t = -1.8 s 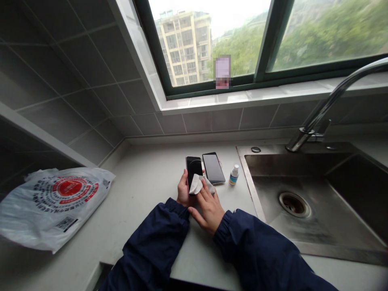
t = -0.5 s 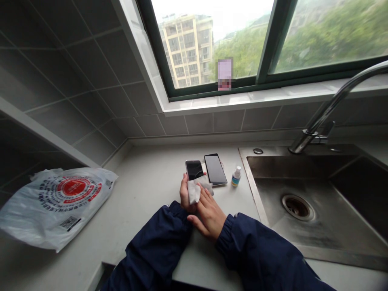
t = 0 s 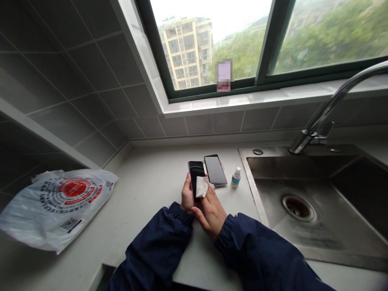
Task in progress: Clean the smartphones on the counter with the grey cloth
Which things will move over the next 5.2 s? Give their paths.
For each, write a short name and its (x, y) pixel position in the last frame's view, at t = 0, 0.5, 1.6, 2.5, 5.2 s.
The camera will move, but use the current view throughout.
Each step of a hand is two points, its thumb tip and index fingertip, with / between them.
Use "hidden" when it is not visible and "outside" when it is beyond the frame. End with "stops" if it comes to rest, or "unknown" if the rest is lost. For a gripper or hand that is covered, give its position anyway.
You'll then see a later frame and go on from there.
black smartphone: (198, 180) (208, 185) (205, 183) stops
light grey cloth: (202, 187) (211, 180) (203, 187) stops
left hand: (190, 173)/(207, 174) (203, 180)/(209, 176) (198, 176)/(207, 176) (195, 176)/(204, 176) (195, 174)/(206, 174)
right hand: (193, 208)/(198, 184) (199, 202)/(207, 178) (194, 209)/(199, 183) stops

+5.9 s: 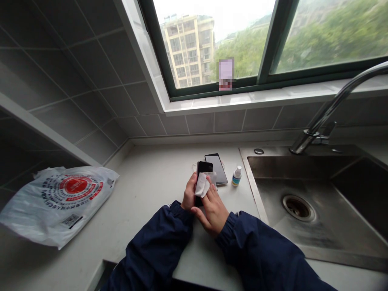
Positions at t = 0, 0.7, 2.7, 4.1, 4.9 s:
black smartphone: (203, 183) (195, 178) (197, 177) (198, 178) (203, 183)
light grey cloth: (203, 185) (196, 193) (196, 192) (199, 190) (203, 185)
left hand: (197, 174)/(205, 174) (186, 170)/(204, 171) (190, 170)/(202, 170) (192, 171)/(207, 175) (196, 175)/(203, 177)
right hand: (192, 208)/(198, 181) (186, 222)/(189, 192) (187, 219)/(190, 190) (189, 216)/(193, 188) (194, 208)/(198, 181)

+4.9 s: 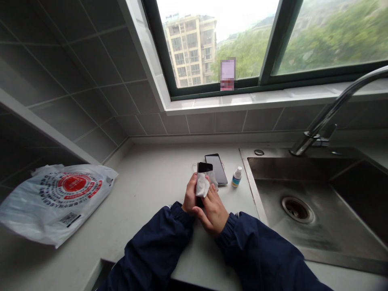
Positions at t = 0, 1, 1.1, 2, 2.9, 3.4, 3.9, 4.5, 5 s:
black smartphone: (203, 183) (205, 182) (210, 186) (205, 185) (197, 178) (211, 189) (204, 183) (194, 178) (211, 188)
light grey cloth: (203, 185) (204, 186) (213, 181) (205, 185) (198, 191) (201, 188) (204, 185) (195, 194) (215, 179)
left hand: (197, 175)/(203, 177) (198, 175)/(206, 177) (205, 179)/(214, 176) (199, 175)/(205, 176) (190, 171)/(205, 173) (208, 182)/(218, 177) (198, 175)/(204, 175) (187, 170)/(201, 171) (211, 184)/(216, 179)
right hand: (194, 208)/(199, 181) (193, 209)/(200, 182) (200, 201)/(209, 178) (194, 206)/(200, 181) (188, 216)/(191, 189) unknown

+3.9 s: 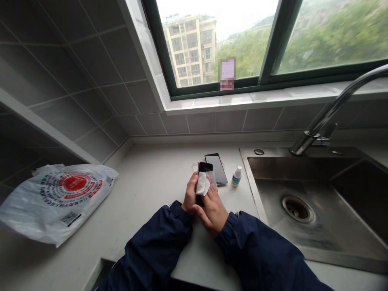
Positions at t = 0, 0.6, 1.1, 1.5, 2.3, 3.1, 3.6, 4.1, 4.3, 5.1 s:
black smartphone: (204, 183) (194, 177) (211, 187) (209, 188) (195, 179) (211, 189) (197, 179) (199, 179) (210, 189) (191, 178)
light grey cloth: (204, 184) (195, 193) (215, 178) (212, 180) (197, 191) (216, 178) (198, 188) (200, 188) (213, 179) (194, 193)
left hand: (198, 174)/(204, 174) (187, 169)/(201, 170) (211, 183)/(216, 178) (208, 181)/(213, 178) (188, 170)/(200, 171) (210, 181)/(217, 177) (190, 170)/(199, 172) (193, 172)/(205, 175) (208, 182)/(214, 179) (182, 170)/(194, 170)
right hand: (194, 206)/(199, 180) (187, 217)/(189, 192) (201, 198)/(212, 176) (200, 201)/(208, 177) (187, 217)/(189, 190) (204, 195)/(212, 175) (190, 213)/(192, 187) (190, 212)/(193, 186) (201, 198)/(210, 176) (188, 217)/(187, 193)

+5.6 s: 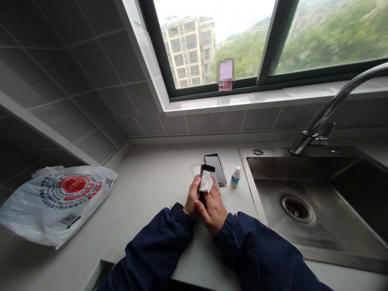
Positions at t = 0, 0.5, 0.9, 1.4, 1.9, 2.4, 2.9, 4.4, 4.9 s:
black smartphone: (206, 184) (203, 184) (195, 180) (193, 179) (202, 183) (209, 191) (209, 191) hidden (191, 178)
light grey cloth: (207, 182) (205, 183) (198, 188) (195, 191) (202, 185) (209, 180) (217, 175) (201, 185) (194, 192)
left hand: (200, 177)/(208, 176) (197, 176)/(203, 176) (188, 171)/(200, 173) (185, 170)/(198, 172) (196, 175)/(204, 175) (206, 181)/(216, 176) (206, 181)/(215, 181) unknown
right hand: (196, 202)/(202, 178) (195, 204)/(200, 180) (188, 213)/(191, 188) (187, 216)/(189, 190) (192, 208)/(198, 182) unknown

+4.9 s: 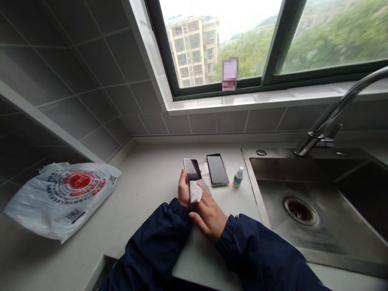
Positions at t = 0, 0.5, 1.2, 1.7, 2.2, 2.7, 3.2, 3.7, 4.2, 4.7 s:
black smartphone: (194, 177) (191, 178) (209, 184) (212, 191) (198, 179) (197, 178) (211, 187) (211, 193) stops
light grey cloth: (196, 192) (195, 193) (209, 181) (220, 176) (200, 187) (198, 190) (213, 179) (221, 172) stops
left hand: (185, 167)/(201, 171) (181, 168)/(197, 170) (203, 176)/(211, 176) (210, 182)/(219, 181) (191, 172)/(197, 172) (189, 170)/(200, 170) (205, 179)/(214, 176) (210, 182)/(219, 180) stops
right hand: (190, 214)/(189, 191) (190, 215)/(189, 194) (198, 203)/(205, 179) (207, 194)/(217, 172) (191, 211)/(194, 185) (190, 214)/(192, 188) (202, 199)/(211, 176) (211, 190)/(220, 169) stops

